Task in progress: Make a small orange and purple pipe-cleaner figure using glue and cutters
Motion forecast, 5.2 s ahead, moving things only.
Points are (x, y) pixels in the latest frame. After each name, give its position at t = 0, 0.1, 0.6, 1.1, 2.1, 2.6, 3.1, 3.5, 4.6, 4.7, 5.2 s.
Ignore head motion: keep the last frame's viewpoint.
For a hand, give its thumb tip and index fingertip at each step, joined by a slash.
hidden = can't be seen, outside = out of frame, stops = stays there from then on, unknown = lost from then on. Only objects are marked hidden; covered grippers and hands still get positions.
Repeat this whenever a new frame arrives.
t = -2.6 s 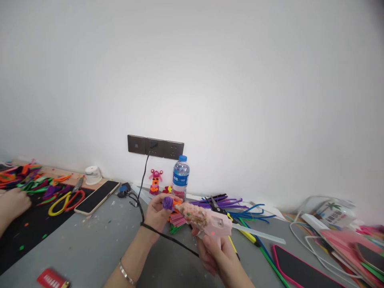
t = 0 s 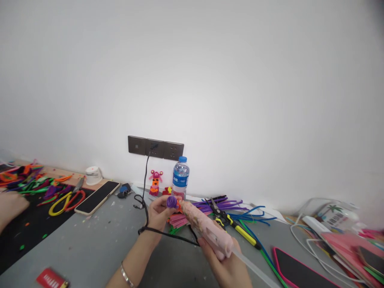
pink hot glue gun: (210, 230) (212, 229) (219, 215) (220, 214) (216, 218) (223, 220) (119, 196) (87, 245) (96, 250) stops
orange and purple pipe-cleaner figure: (175, 202) (175, 203) (182, 204) (185, 207) (179, 202) (177, 200) (185, 206) (185, 207) (183, 204) (181, 202) (180, 200)
yellow and black cutters: (226, 222) (226, 222) (226, 222) (226, 222) (226, 222) (226, 222) (226, 222) (226, 222) (228, 214) (232, 210) (240, 201)
left hand: (177, 208)/(175, 199) (178, 208)/(176, 199) (184, 205)/(181, 200) (185, 208)/(184, 202) unknown
right hand: (201, 236)/(195, 228) (202, 235)/(198, 227) (211, 220)/(216, 252) (212, 221)/(217, 252) (207, 225)/(207, 245) (210, 227)/(210, 243) (127, 221)/(130, 200) (99, 250)/(102, 230) (227, 220)/(227, 224) (230, 215)/(232, 222) (238, 210)/(222, 205)

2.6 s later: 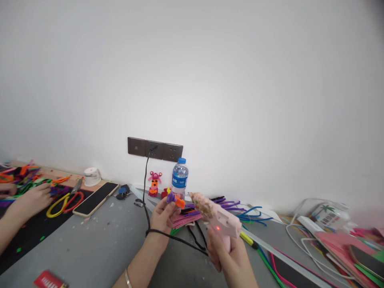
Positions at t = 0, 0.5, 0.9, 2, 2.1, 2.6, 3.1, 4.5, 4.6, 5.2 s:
pink hot glue gun: (220, 220) (120, 197) (87, 245) (97, 250) stops
orange and purple pipe-cleaner figure: (176, 201) (184, 207) (184, 208) (182, 205) (180, 202) (178, 201) (176, 199) stops
yellow and black cutters: (243, 237) (243, 237) (243, 237) (226, 215) (230, 211) (237, 202) (215, 209) (202, 214) (202, 214) (198, 214)
left hand: (176, 200)/(173, 196) (179, 205)/(177, 205) (184, 208)/(184, 205) (181, 204)/(180, 199) (179, 202)/(179, 197) (178, 202)/(177, 197) (175, 200)/(174, 197) stops
right hand: (208, 227)/(208, 242) (127, 221)/(130, 201) (98, 251)/(101, 231) (225, 221)/(224, 225) (228, 215)/(229, 223) (235, 211)/(220, 206) (208, 221)/(212, 238) (195, 223)/(203, 243) (195, 224)/(203, 243) (195, 226)/(200, 246)

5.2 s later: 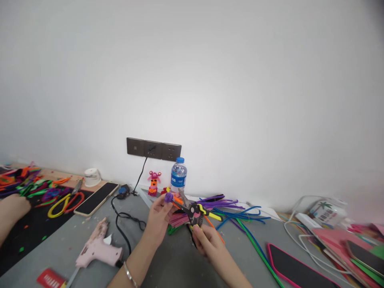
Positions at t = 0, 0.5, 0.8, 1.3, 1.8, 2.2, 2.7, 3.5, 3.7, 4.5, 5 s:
left hand: (173, 201)/(173, 195) (171, 200)/(172, 192) (164, 195)/(172, 191) (167, 196)/(172, 191) (167, 195)/(173, 190) (168, 196)/(172, 189) stops

